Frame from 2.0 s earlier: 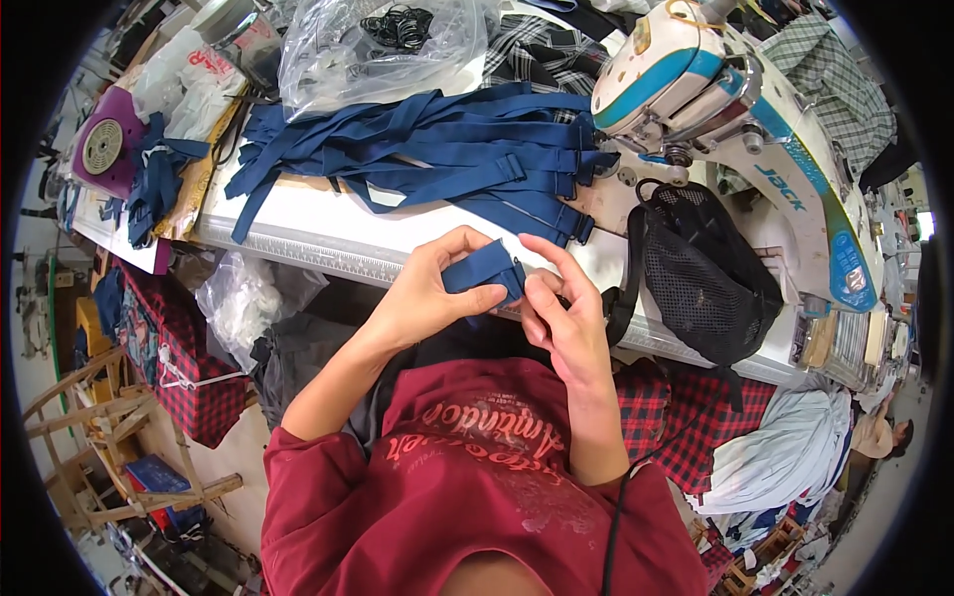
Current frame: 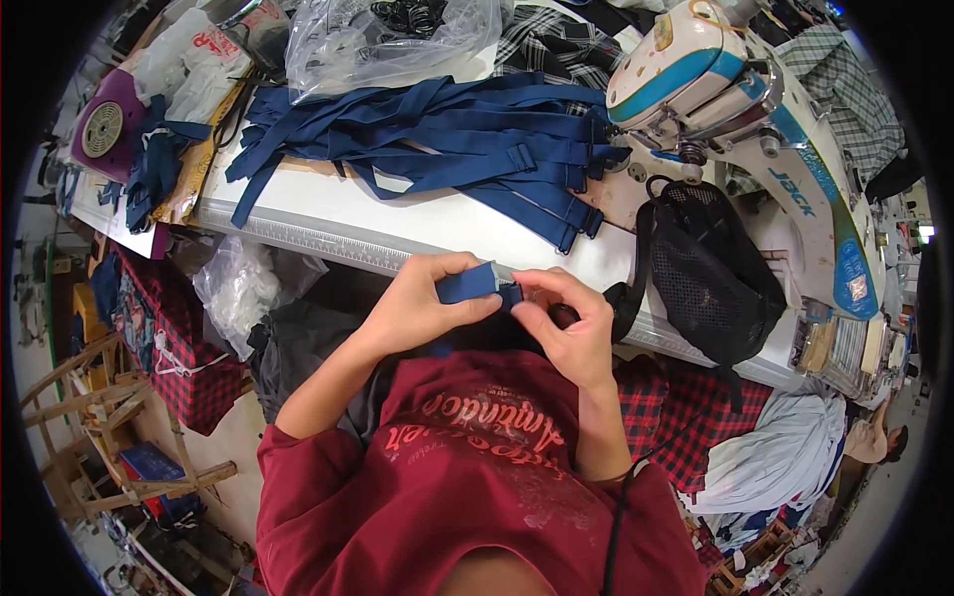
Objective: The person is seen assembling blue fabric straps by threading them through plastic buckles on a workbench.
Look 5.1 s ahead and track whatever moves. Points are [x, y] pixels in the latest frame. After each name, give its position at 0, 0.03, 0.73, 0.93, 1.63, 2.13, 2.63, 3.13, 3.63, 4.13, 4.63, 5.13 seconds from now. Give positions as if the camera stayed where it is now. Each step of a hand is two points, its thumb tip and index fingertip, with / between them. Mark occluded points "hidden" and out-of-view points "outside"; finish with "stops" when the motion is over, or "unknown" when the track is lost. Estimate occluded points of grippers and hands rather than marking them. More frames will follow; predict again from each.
blue fabric strap with buckle: [477, 286] [477, 286] [508, 317] [504, 310] [504, 297] [478, 289] [495, 291] [478, 290] [468, 299] [465, 300] [459, 300] [442, 303]
bunch of black plastic rings: [563, 314] [563, 315] [574, 308] [568, 312] [561, 314] [574, 317] [559, 303] [555, 307] [547, 313] [542, 314] [528, 311] [536, 309]
left hand: [491, 304]/[487, 289] [492, 307]/[487, 295] [471, 260]/[467, 278] [506, 272]/[494, 288] [515, 288]/[503, 298] [503, 283]/[488, 280] [495, 276]/[485, 277] [501, 297]/[490, 279] [491, 302]/[492, 282] [485, 300]/[486, 285] [480, 297]/[485, 282] [470, 305]/[473, 292]
right hand: [514, 313]/[522, 279] [512, 318]/[519, 280] [537, 323]/[546, 268] [521, 320]/[537, 269] [507, 320]/[517, 272] [510, 311]/[533, 286] [516, 295]/[517, 292] [510, 306]/[523, 300] [504, 311]/[516, 293] [499, 311]/[513, 292] [497, 297]/[514, 284] [492, 300]/[490, 292]

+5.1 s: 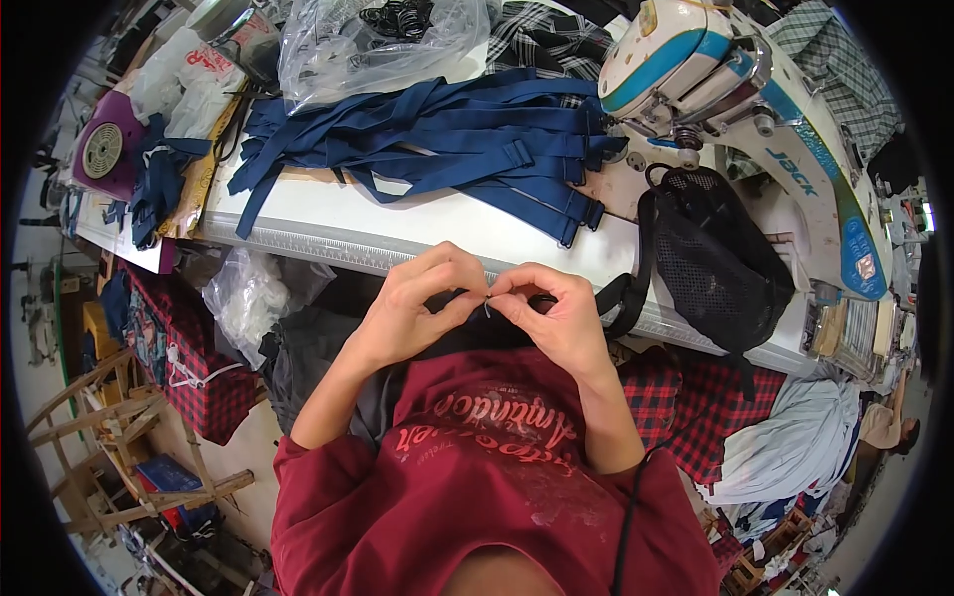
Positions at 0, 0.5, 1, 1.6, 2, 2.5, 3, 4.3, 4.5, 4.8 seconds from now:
blue fabric strap with buckle: [447, 302] [448, 306] [472, 297] [481, 285] [492, 242] [459, 216] [475, 227] [435, 209] stops
blue fabric strap with buckle: hidden hidden hidden hidden hidden hidden hidden [387, 132] [367, 141] [363, 176]
left hand: [475, 303]/[477, 290] [477, 312]/[476, 304] [493, 312]/[491, 276] [493, 304]/[478, 263] [405, 255]/[412, 213] [379, 206]/[383, 172] [452, 205]/[453, 174] [272, 85]/[293, 56] [226, 86]/[241, 71] [212, 192]/[214, 172]
right hand: [497, 297]/[494, 289] [490, 309]/[492, 311] [501, 283]/[499, 287] [524, 270]/[530, 246] [627, 255]/[634, 251] [597, 247]/[595, 229] [598, 584]/outside [553, 193]/[554, 170] [544, 199]/[556, 185] [548, 200]/[557, 188]

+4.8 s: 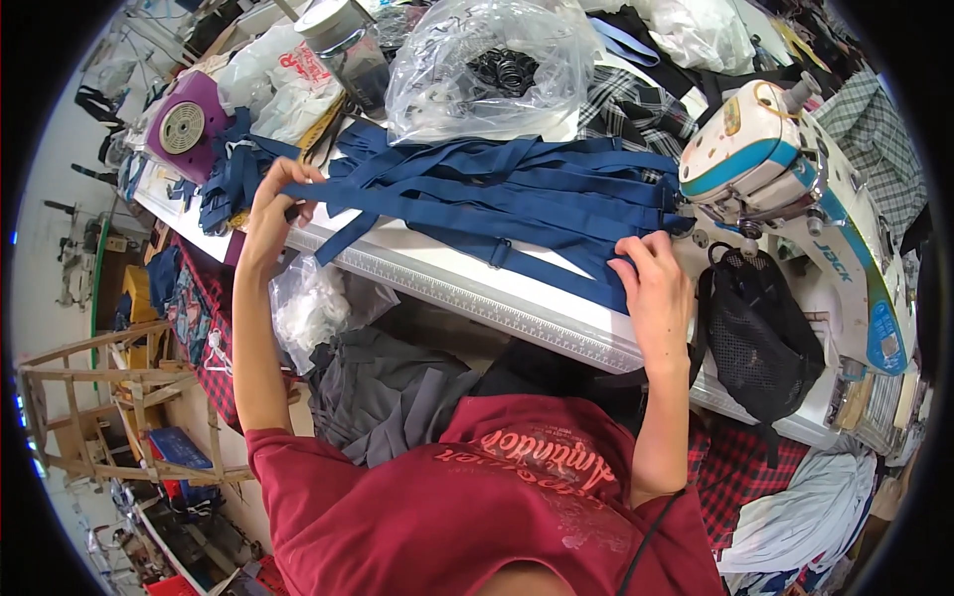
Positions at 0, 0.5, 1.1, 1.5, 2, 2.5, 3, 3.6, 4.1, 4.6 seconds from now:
blue fabric strap with buckle: [455, 218] [497, 244] [582, 245] [568, 281] [600, 283] [573, 275] [607, 263] [602, 289] [596, 288] [586, 286]
bunch of black plastic rings: hidden [600, 350] [622, 332] [627, 336] [641, 328] [641, 333] [681, 328] [658, 321] [645, 322] [647, 323]
left hand: [298, 200]/[302, 182] [429, 227]/[433, 216] [583, 256]/[581, 241] [592, 289]/[587, 278] [592, 308]/[592, 275] [600, 294]/[589, 275] [610, 272]/[608, 252] [612, 296]/[605, 284] [612, 302]/[593, 288] [603, 306]/[584, 288]
right hand: [618, 265]/[628, 255] [608, 300]/[587, 275] [637, 307]/[621, 307] [631, 298]/[626, 293] [628, 295]/[620, 289] [621, 301]/[616, 292] [666, 297]/[665, 281] [603, 327]/[628, 273] [595, 319]/[617, 268] [614, 303]/[621, 291]

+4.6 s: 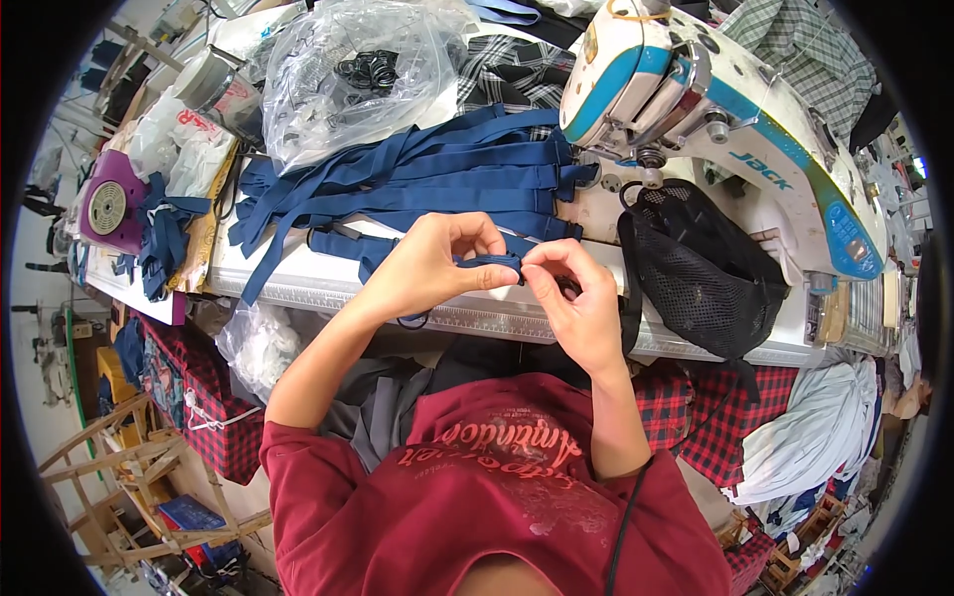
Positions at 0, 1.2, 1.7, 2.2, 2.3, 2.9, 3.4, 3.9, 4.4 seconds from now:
blue fabric strap with buckle: [492, 264] [475, 278] [479, 282] [497, 283] [498, 286] [476, 310] [472, 295] [468, 292] [457, 299]
bunch of black plastic rings: [566, 286] [557, 283] [546, 291] [544, 297] [544, 298] [542, 304] [540, 306] [533, 309] [531, 312]
left hand: [513, 280]/[493, 266] [496, 275]/[495, 261] [502, 286]/[495, 267] [476, 279]/[484, 266] [483, 283]/[489, 270] [489, 308]/[483, 298] [483, 289]/[473, 278] [477, 299]/[473, 280] [474, 296]/[478, 278]
right hand: [525, 274]/[530, 260] [513, 280]/[513, 271] [512, 281]/[514, 280] [527, 273]/[521, 278] [527, 272]/[522, 277] [500, 299]/[498, 302] [501, 292]/[504, 293] [498, 296]/[503, 290] [495, 299]/[501, 287]

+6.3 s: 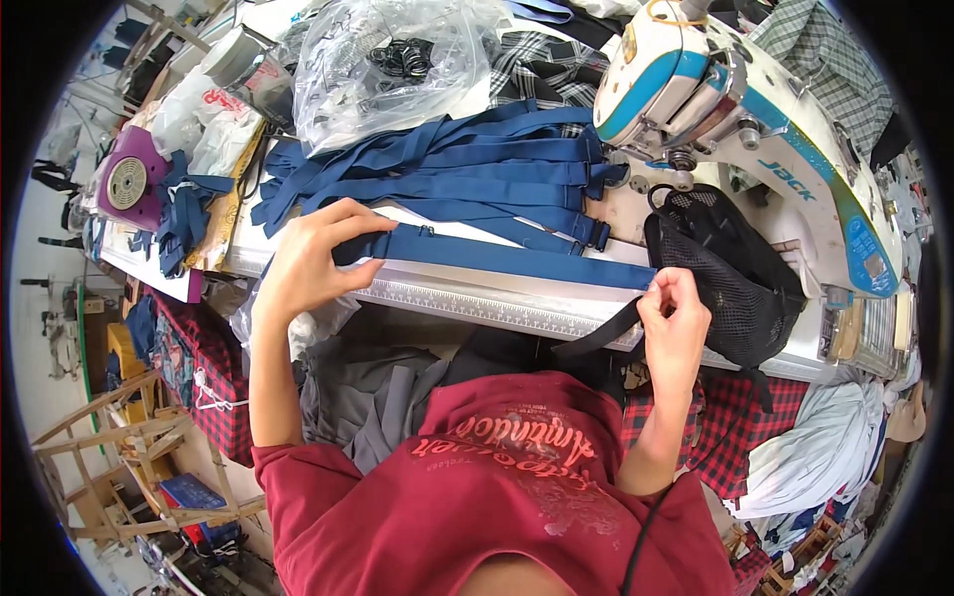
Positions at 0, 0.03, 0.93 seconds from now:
blue fabric strap with buckle: [484, 256] [482, 255] [455, 241]
left hand: [377, 266]/[392, 227] [379, 262]/[395, 222] [506, 211]/[511, 187]
right hand: [650, 287]/[657, 285] [648, 287]/[656, 283] [569, 218]/[577, 203]

